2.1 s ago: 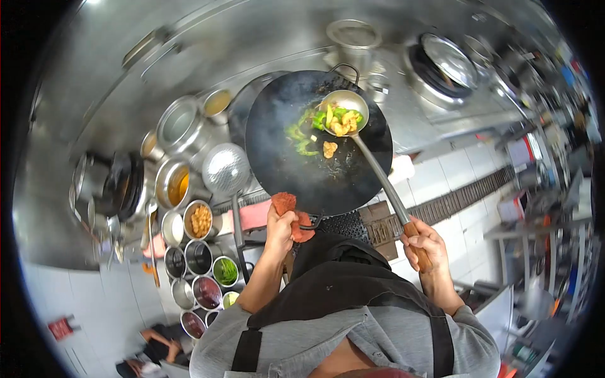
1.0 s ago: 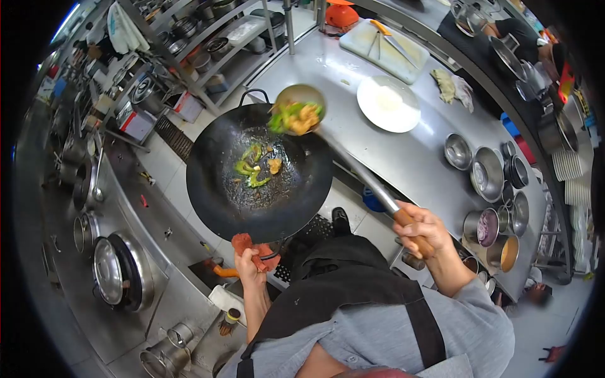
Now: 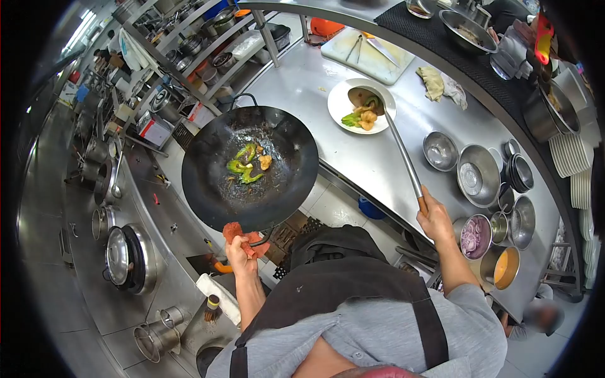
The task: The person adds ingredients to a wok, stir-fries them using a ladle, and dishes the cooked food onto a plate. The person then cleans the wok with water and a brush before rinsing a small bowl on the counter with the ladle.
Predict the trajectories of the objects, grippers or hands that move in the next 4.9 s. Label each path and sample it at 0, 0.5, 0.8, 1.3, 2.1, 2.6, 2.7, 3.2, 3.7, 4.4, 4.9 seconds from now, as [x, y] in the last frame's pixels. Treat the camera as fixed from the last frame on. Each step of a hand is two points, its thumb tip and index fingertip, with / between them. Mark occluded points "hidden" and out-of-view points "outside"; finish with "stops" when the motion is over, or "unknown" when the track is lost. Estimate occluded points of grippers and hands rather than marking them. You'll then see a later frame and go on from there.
black wok: [250, 169] [257, 168] [255, 165] [236, 182] [206, 205] [217, 210] [220, 209] [214, 205] [221, 209] [231, 207] [222, 198]
steel ladle with wooden handle: [402, 146] [403, 150] [406, 149] [327, 153] [259, 180] [250, 219] [250, 220] [253, 182] [246, 214] [255, 215] [255, 184]
red cloth: [244, 239] [248, 238] [246, 236] [239, 244] [222, 249] [230, 247] [232, 247] [227, 249] [232, 245] [237, 248] [231, 241]
left hand: [247, 238]/[243, 229] [246, 236]/[244, 226] [246, 236]/[243, 224] [239, 243]/[236, 233] [222, 246]/[219, 244] [231, 244]/[229, 241] [232, 245]/[230, 241] [228, 246]/[225, 244] [234, 241]/[232, 239] [237, 244]/[234, 239] [231, 238]/[226, 234]
right hand: [422, 213]/[425, 186] [426, 220]/[429, 191] [424, 221]/[428, 193] [373, 217]/[370, 188] [302, 212]/[292, 190] [291, 234]/[284, 221] [291, 234]/[285, 221] [291, 207]/[285, 188] [281, 230]/[276, 216] [298, 225]/[293, 217] [287, 205]/[281, 189]

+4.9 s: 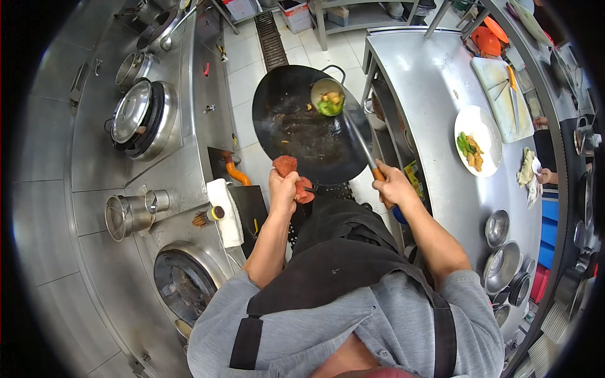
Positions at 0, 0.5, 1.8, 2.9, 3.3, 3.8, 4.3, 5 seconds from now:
black wok: [312, 126] [309, 138] [314, 143] [336, 147] [336, 149] [328, 150] [295, 138] [190, 131]
steel ladle with wooden handle: [358, 137] [329, 166] [372, 171] [499, 212] [507, 213] [498, 211] [455, 156] [256, 122]
red cloth: [293, 178] [285, 178] [288, 183] [302, 184] [303, 185] [299, 176] [270, 171] [195, 202]
left hand: [295, 175]/[291, 167] [287, 177]/[285, 173] [292, 180]/[291, 173] [304, 183]/[303, 169] [304, 184]/[303, 168] [298, 172]/[298, 164] [267, 160]/[267, 159] [193, 201]/[188, 195]
right hand: [379, 185]/[379, 161] [375, 214]/[364, 192] [416, 242]/[406, 215] [476, 271]/[490, 251] [479, 270]/[494, 252] [461, 278]/[477, 266] [412, 238]/[420, 241] [326, 169]/[326, 158]

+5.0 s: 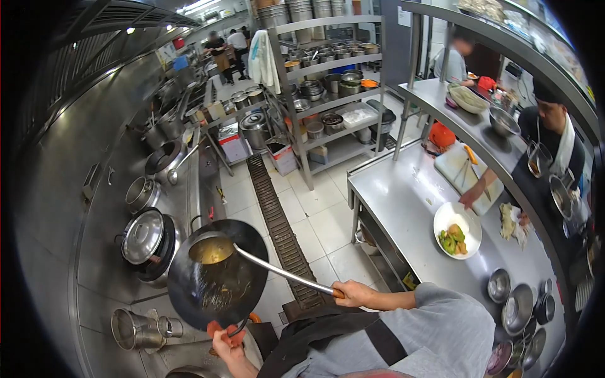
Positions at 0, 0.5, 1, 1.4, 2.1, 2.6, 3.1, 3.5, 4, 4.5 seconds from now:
black wok: [217, 274] [195, 368] outside outside outside outside outside outside outside outside
steel ladle with wooden handle: [274, 269] [256, 300] [248, 309] [202, 337] outside [182, 367] [181, 363] [183, 362] [184, 362] [175, 375]
red cloth: [225, 333] outside outside outside outside outside stops
left hand: [223, 331]/[218, 326] outside outside outside outside outside outside outside outside outside
right hand: [337, 299]/[335, 291] [330, 300]/[324, 294] [317, 312]/[312, 304] [265, 345]/[263, 337] [215, 358]/[212, 354] [214, 345]/[211, 341] [215, 342]/[212, 339] [219, 342]/[215, 339] [221, 342]/[217, 340] [207, 355]/[203, 351]

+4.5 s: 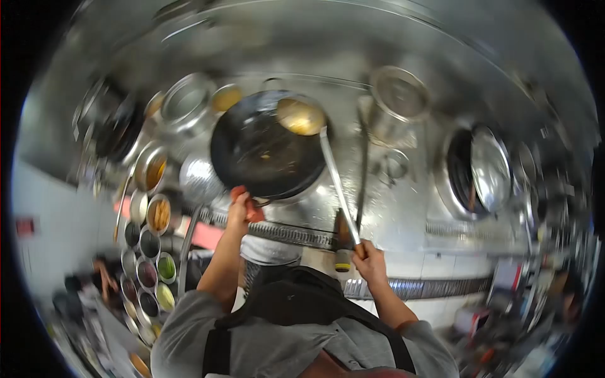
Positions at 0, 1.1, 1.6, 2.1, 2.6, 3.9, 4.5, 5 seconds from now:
steel ladle with wooden handle: [334, 172] [189, 88] [172, 115] [253, 112] [332, 169] [299, 186] [251, 194] [185, 146]
red cloth: [247, 204] [206, 228] [206, 228] [203, 227] [205, 232] [209, 237] stops
left hand: [246, 198]/[247, 195] [210, 231]/[202, 225] [209, 231]/[202, 225] [209, 228]/[201, 224] [209, 229]/[201, 223] [262, 222]/[255, 200] [240, 232]/[243, 226] [181, 201]/[176, 192]
right hand: [350, 256]/[357, 246] [212, 109]/[212, 98] [184, 125]/[188, 124] [269, 140]/[273, 134] [366, 232]/[367, 214] [296, 228]/[301, 212] [332, 263]/[331, 258] [348, 264]/[347, 260]

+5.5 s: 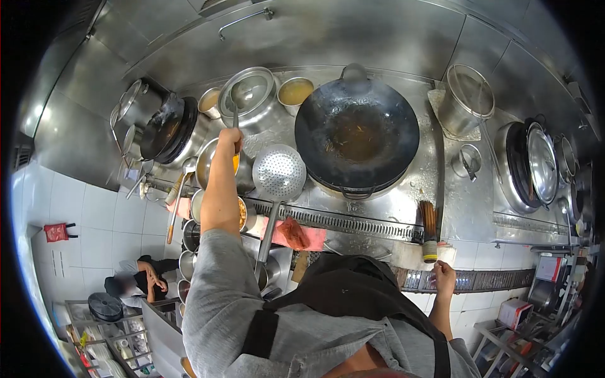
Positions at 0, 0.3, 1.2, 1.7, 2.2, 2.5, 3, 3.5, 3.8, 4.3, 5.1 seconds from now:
steel ladle with wooden handle: [235, 115] [237, 116] [300, 157] [371, 178] [372, 178] [359, 174] [356, 175] [340, 165] [339, 166] [338, 166] [323, 146]
left hand: [238, 135]/[239, 138] [231, 124]/[229, 128] [282, 209]/[280, 199] [350, 237]/[346, 207] [370, 235]/[356, 210] [364, 220]/[358, 205] [327, 215]/[331, 209] [308, 211]/[310, 204] [308, 213]/[310, 206] [308, 214]/[310, 208] [305, 203]/[301, 192]
right hand: [437, 264]/[438, 261] [434, 266]/[436, 264] [434, 253]/[440, 244] [431, 254]/[438, 245] [427, 258]/[440, 243] [426, 253]/[437, 237] [402, 284]/[403, 286] [393, 256]/[396, 249] [395, 253]/[399, 247] [395, 256]/[398, 251] [433, 246]/[445, 238]

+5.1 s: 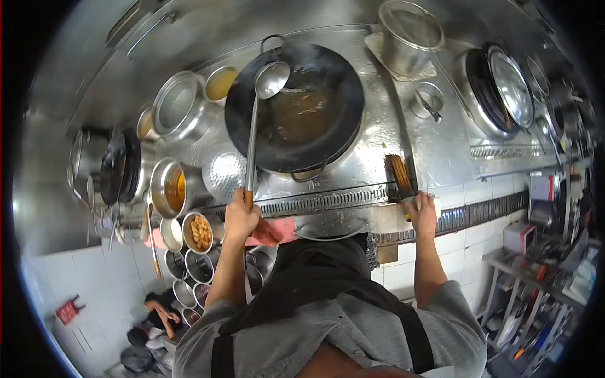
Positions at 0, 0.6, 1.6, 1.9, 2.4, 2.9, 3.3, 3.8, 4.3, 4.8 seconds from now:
steel ladle with wooden handle: [252, 137] [259, 170] [240, 167] [251, 174] [249, 181] [252, 166] [259, 182] [254, 180] [256, 178] [297, 137]
bamboo wok brush: [402, 184] [372, 107] [307, 104] [310, 89] [324, 111] [314, 94] [319, 118] [304, 94] [313, 123] [413, 110]
left hand: [253, 205]/[246, 194] [235, 215]/[234, 210] [219, 207]/[218, 197] [226, 214]/[226, 203] [230, 241]/[243, 234] [249, 232]/[245, 231] [249, 230]/[267, 229] [236, 216]/[257, 216] [251, 224]/[262, 219] [266, 215]/[262, 192]
right hand: [411, 204]/[422, 193] [365, 145]/[368, 132] [320, 118]/[325, 114] [326, 109]/[333, 103] [337, 119]/[342, 105] [331, 119]/[338, 105] [332, 121]/[340, 112] [321, 114]/[326, 106] [332, 131]/[337, 121] [425, 148]/[428, 135]

